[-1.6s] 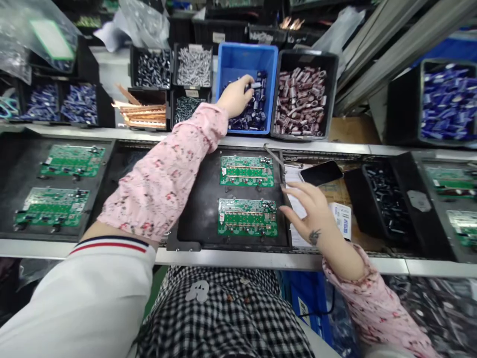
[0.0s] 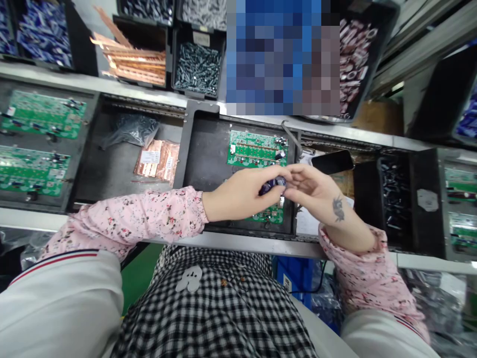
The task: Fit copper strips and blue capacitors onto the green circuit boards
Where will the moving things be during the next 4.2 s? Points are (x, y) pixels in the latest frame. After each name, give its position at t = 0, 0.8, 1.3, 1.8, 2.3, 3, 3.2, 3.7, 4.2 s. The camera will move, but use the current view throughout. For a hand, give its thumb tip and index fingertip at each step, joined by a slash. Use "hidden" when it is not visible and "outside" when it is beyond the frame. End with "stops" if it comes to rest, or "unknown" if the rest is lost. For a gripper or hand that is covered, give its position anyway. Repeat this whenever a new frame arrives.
handful of blue capacitors: (271, 185) (265, 193) (265, 193) (265, 194) (260, 205) (259, 194) (259, 194) (260, 199) hidden
blue capacitor: (280, 181) (284, 164) (282, 164) stops
blue capacitor: hidden hidden hidden (280, 195) (287, 161) (284, 160) (288, 161) stops
blue capacitor: hidden hidden hidden hidden hidden hidden hidden (278, 195) (289, 163)
left hand: (282, 190)/(293, 186) (285, 202)/(279, 201) (280, 203)/(276, 199) (289, 205)/(279, 207) (281, 196)/(278, 198) (281, 182)/(271, 192) (280, 181)/(271, 192) (290, 191)/(277, 201) (263, 241)/(270, 241)
right hand: (281, 189)/(278, 172) (287, 165)/(286, 163) (285, 166)/(285, 165) (281, 201)/(277, 193) (290, 162)/(285, 160) (287, 163)/(283, 162) (291, 169)/(291, 153) (278, 198)/(278, 186) (290, 167)/(294, 165)

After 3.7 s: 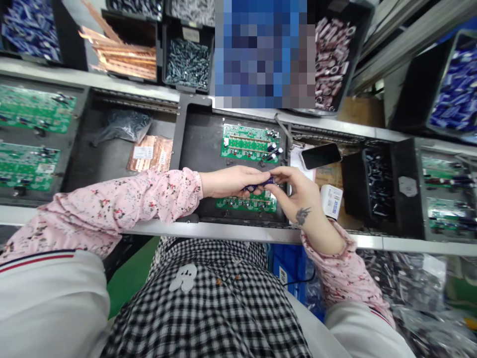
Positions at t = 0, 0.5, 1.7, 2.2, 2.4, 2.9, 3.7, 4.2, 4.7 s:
handful of blue capacitors: (253, 187) hidden (251, 229) (255, 226) (256, 225) hidden hidden hidden hidden
blue capacitor: (268, 181) (279, 154) (276, 160) stops
blue capacitor: hidden hidden (267, 212) (274, 193) (280, 197) stops
blue capacitor: hidden hidden hidden hidden hidden (275, 211) (286, 209) stops
blue capacitor: hidden hidden hidden hidden hidden (246, 176) (285, 181) (303, 206) (299, 202)
left hand: (280, 177)/(269, 188) (254, 221)/(261, 222) (265, 210)/(266, 211) (265, 222)/(267, 228) (260, 223)/(266, 214) (259, 188)/(267, 184) (284, 171)/(282, 179) (277, 108)/(289, 112) (272, 71)/(286, 73)
right hand: (269, 185)/(269, 173) (281, 158)/(285, 155) (264, 218)/(257, 207) (268, 198)/(270, 196) (266, 209)/(266, 196) (275, 212)/(277, 207) (290, 216)/(283, 214) (305, 210)/(302, 203) (298, 205)/(294, 201)

